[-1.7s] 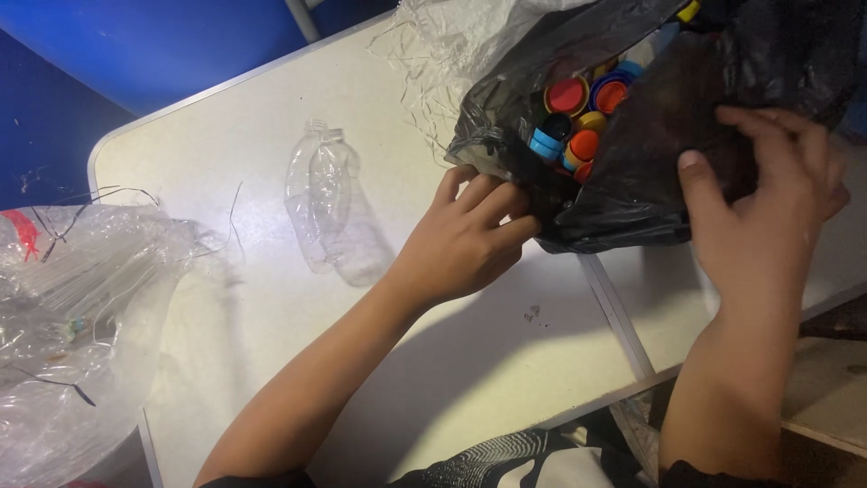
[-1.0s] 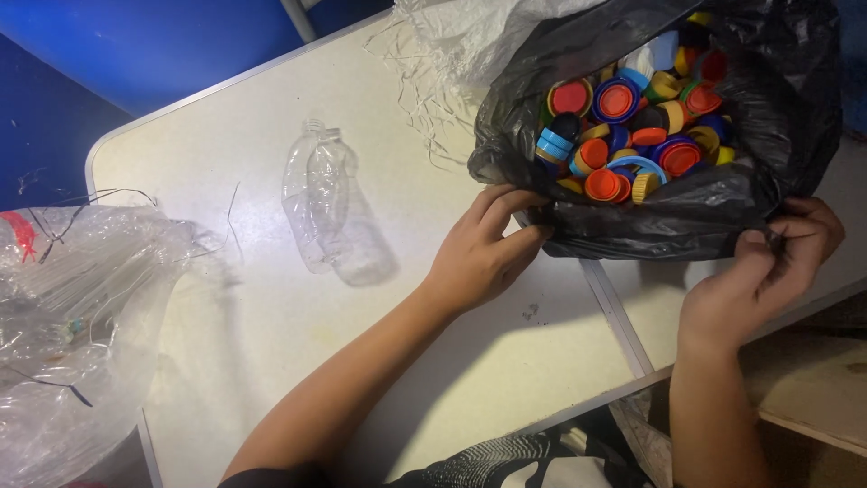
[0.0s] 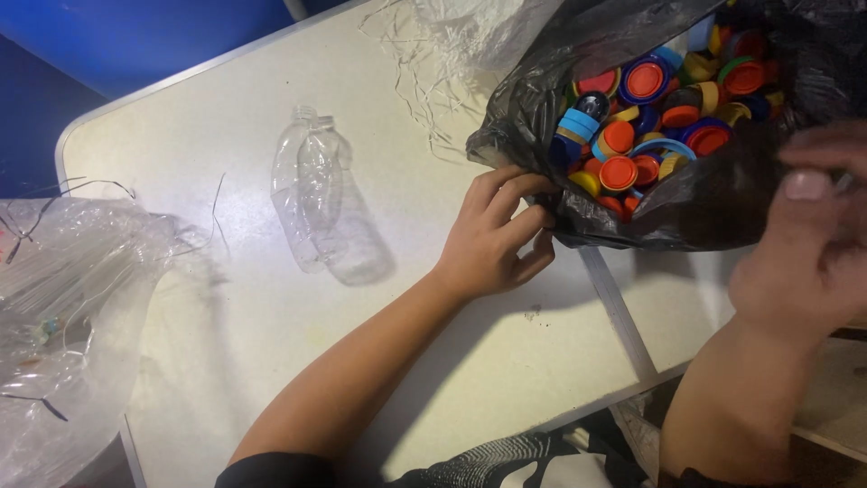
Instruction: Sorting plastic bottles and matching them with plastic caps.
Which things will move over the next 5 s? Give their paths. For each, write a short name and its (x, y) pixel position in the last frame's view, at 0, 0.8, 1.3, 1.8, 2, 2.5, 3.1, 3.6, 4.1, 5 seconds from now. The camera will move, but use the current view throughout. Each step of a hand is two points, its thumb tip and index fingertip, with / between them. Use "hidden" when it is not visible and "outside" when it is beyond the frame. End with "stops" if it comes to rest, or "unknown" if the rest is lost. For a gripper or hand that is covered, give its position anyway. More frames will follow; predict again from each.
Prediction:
black plastic bag of caps: (675, 122) (681, 126) (688, 117) (687, 117) (689, 120) (682, 118) (677, 123) (550, 177) stops
crumpled clear plastic bottle: (308, 191) (308, 191) (308, 191) (308, 191) (308, 191) (308, 191) (308, 191) (308, 191) (300, 240) (282, 282)
black bottle cap: (591, 106) (591, 106) (591, 106) (591, 106) (597, 108) (612, 113) (627, 117) (642, 123) (304, 201) (329, 210)
gold bottle cap: (607, 141) (607, 141) (622, 149) (627, 162) (627, 162) (627, 162) (627, 162) (627, 162) (627, 162) hidden
light blue bottle cap: (578, 123) (578, 123) (578, 123) (578, 123) (578, 123) (616, 130) (686, 130) (686, 130) (686, 130) hidden
orange bottle cap: (619, 136) (619, 136) (635, 149) (686, 123) hidden hidden hidden hidden hidden hidden
left hand: (542, 233)/(543, 222) (541, 235)/(548, 224) (541, 237)/(548, 223) (542, 235)/(547, 224) (543, 237)/(549, 225) (543, 238)/(550, 224) (543, 236)/(550, 223) (484, 193)/(485, 177) (307, 211)/(269, 184) (275, 268)/(292, 238)
right hand: (809, 184)/(800, 176) (676, 160)/(673, 125) (631, 178)/(642, 134) (668, 147)/(683, 102) (616, 146)/(599, 103) (624, 144)/(632, 116) (646, 140)/(662, 97) (637, 149)/(650, 94) (328, 220)/(310, 183) (345, 220)/(324, 196)

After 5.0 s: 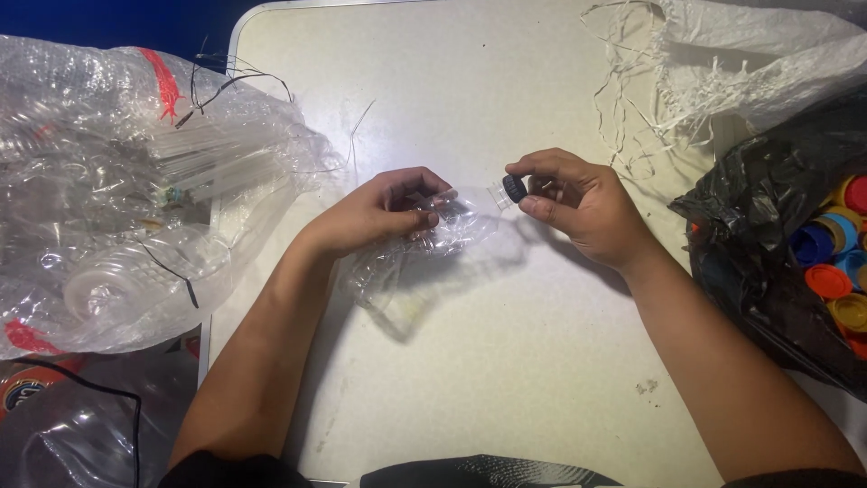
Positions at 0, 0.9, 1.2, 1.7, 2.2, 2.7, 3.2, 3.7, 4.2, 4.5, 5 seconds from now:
black bottle cap: (515, 188) (514, 192) (512, 196) (518, 197) (516, 204) (520, 212) (520, 212) (515, 197) (523, 203) (567, 304) outside
right hand: (522, 204)/(510, 171) (521, 209)/(511, 180) (514, 210)/(510, 191) (523, 216)/(512, 183) (520, 220)/(512, 194) (510, 192)/(523, 221) (517, 219)/(542, 240) (581, 168)/(572, 205) (526, 220)/(530, 190) (568, 319)/(583, 273) outside

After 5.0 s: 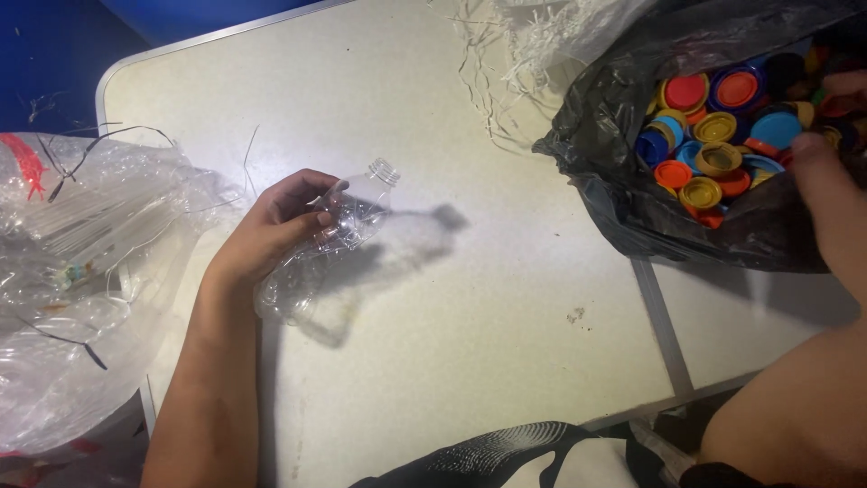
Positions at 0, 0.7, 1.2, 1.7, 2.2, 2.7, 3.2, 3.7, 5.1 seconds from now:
crumpled clear plastic bottle: (325, 241) (328, 238) (327, 238) (328, 241) (326, 251) (327, 261) (325, 260) (320, 262) (328, 249)
red bottle cap: (685, 91) (685, 91) (691, 83) (690, 99) (406, 192) (392, 208) (394, 205) (402, 208) (746, 109)
left hand: (331, 220)/(343, 193) (334, 216)/(344, 189) (334, 217)/(345, 189) (333, 221)/(346, 194) (326, 232)/(344, 203) (326, 247)/(348, 218) (327, 245)/(347, 217) (329, 244)/(346, 215) (336, 230)/(350, 206)
right hand: (789, 138)/(805, 108) (766, 164)/(785, 150) (699, 105)/(706, 77) (690, 120)/(717, 77) (423, 212)/(412, 185) (413, 218)/(396, 192) (410, 215)/(398, 193) (401, 202)/(413, 212) (759, 147)/(779, 113)

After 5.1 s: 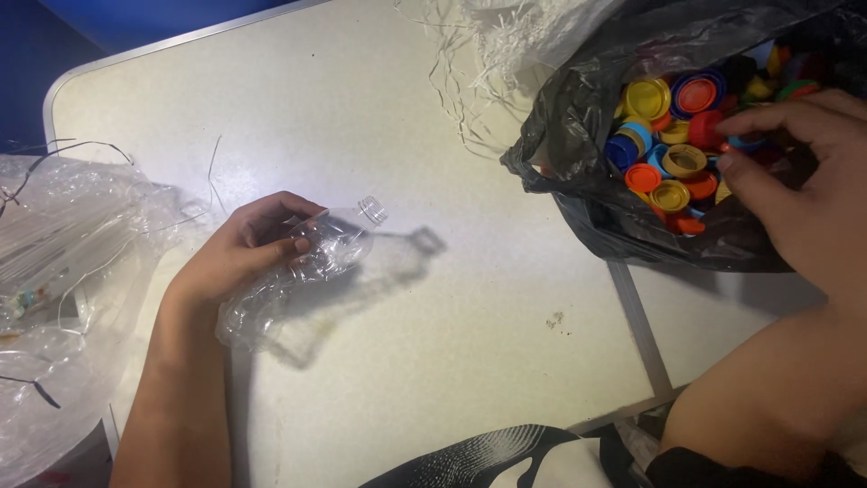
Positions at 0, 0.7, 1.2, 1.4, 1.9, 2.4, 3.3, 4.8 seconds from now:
crumpled clear plastic bottle: (298, 267) (299, 273) (295, 276) (292, 282) (294, 281) (297, 283) stops
gold bottle cap: (684, 161) (727, 151) (385, 208) (368, 218) (372, 225) (381, 229) (376, 227) (379, 237)
left hand: (305, 247)/(320, 221) (304, 251)/(322, 224) (296, 259)/(316, 230) (296, 263)/(317, 232) (296, 264)/(317, 234) stops
right hand: (723, 152)/(740, 118) (701, 174)/(712, 129) (393, 218)/(398, 212) (384, 232)/(369, 205) (377, 229)/(370, 215) (368, 197)/(398, 240) (385, 248)/(361, 222) (366, 206)/(393, 242)

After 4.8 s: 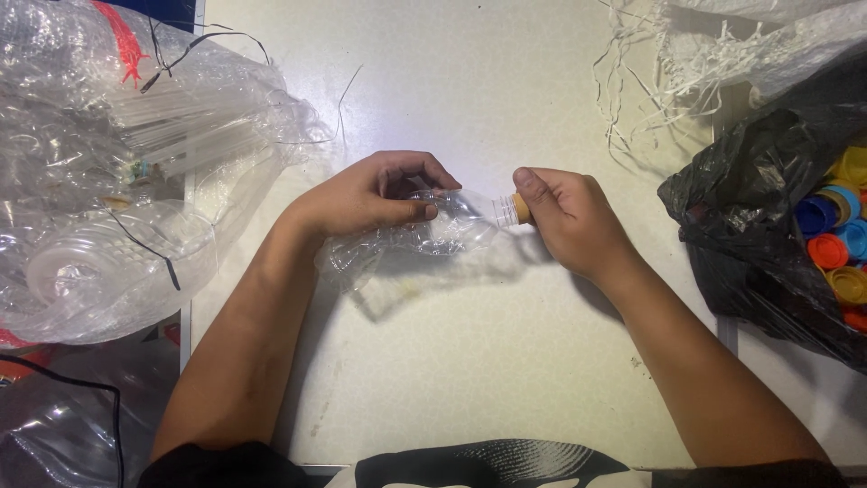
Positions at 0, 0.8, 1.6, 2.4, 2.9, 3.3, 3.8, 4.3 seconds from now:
crumpled clear plastic bottle: (419, 233) (422, 216) (423, 204) (424, 217) (412, 228) stops
gold bottle cap: (522, 207) (518, 281) outside hidden hidden hidden hidden hidden
dark blue bottle cap: (814, 214) (814, 214) (814, 214) (836, 217) (510, 198) stops
left hand: (428, 215)/(454, 191) (435, 194)/(452, 169) (435, 186)/(455, 159) (436, 193)/(455, 168) (427, 212)/(450, 185) stops
right hand: (519, 171)/(523, 216) (519, 301)/(513, 269) outside (817, 239)/(831, 196) (519, 220)/(512, 183) (521, 210)/(513, 179) (510, 167)/(531, 215) (522, 216)/(516, 189)

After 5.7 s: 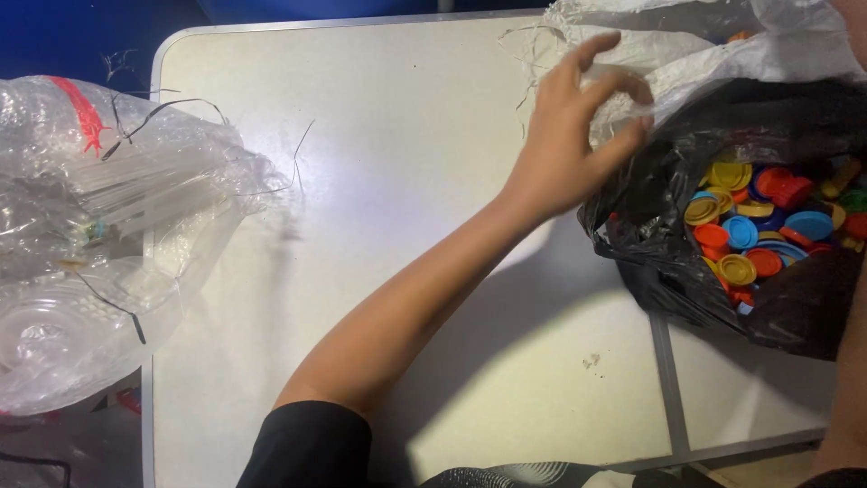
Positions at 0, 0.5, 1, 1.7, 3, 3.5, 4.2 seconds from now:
crumpled clear plastic bottle: hidden (728, 25) (753, 22) hidden hidden hidden (594, 40)
dark blue bottle cap: hidden (663, 42) (700, 27) (637, 40) stops
ribbed clear plastic bottle: (43, 336) (43, 336) (43, 336) (43, 336) (43, 336) (18, 271) (377, 162)
left hand: (640, 123)/(630, 93) (631, 213)/(656, 167) (621, 213)/(637, 176) (350, 216)/(354, 210) (375, 231)/(365, 225) (366, 234)/(361, 225) (353, 212)/(359, 184)

